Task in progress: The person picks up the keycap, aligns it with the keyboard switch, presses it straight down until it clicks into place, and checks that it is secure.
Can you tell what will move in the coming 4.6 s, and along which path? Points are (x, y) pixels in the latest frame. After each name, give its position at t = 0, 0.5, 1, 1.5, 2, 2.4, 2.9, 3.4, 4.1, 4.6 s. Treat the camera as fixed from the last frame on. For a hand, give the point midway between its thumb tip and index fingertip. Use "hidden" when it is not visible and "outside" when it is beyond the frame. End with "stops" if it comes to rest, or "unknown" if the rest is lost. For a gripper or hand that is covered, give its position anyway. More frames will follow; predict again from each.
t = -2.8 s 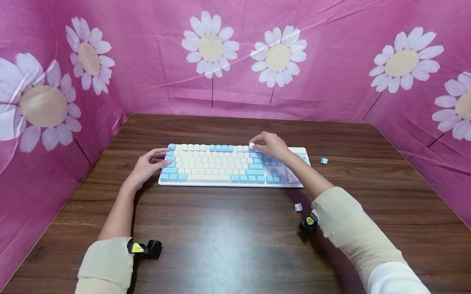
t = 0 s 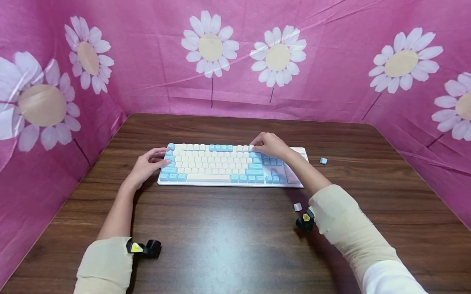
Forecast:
right hand: (257, 148) (255, 148) (256, 148) (256, 148) (256, 149) (257, 149) (257, 144) (271, 146) (290, 175) (299, 190)

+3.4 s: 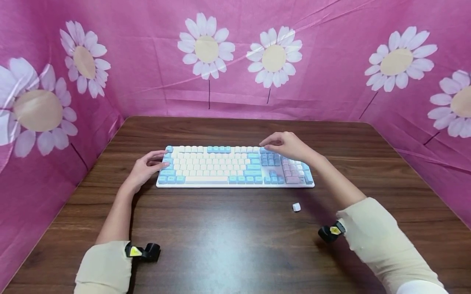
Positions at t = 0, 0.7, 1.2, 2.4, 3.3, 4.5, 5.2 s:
white keycap: (297, 207) (297, 207) (297, 207) (296, 207) (295, 207) (299, 190) (303, 180)
right hand: (269, 147) (288, 175) (297, 190) (300, 210) (298, 211) (303, 193) (307, 182)

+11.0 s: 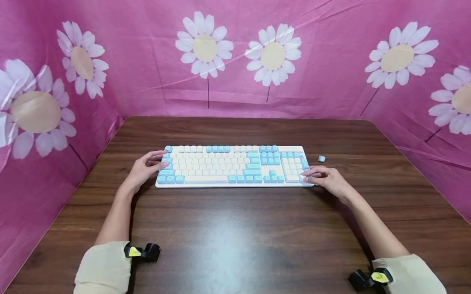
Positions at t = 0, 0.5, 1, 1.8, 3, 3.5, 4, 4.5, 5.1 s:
right hand: (310, 177) (310, 178) (309, 178) (310, 178) (326, 166) (330, 160) stops

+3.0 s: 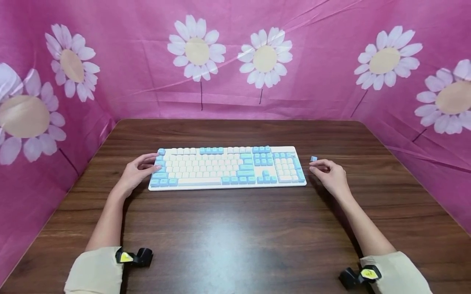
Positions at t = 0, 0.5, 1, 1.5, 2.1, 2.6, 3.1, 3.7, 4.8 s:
light blue keycap: (314, 159) (314, 160) (314, 160) (314, 160) (314, 159) (310, 158) (305, 155) (300, 150) (295, 154)
right hand: (318, 167) (322, 160) (321, 160) (321, 160) (321, 160) (317, 159) (312, 155) (306, 151) (299, 155)

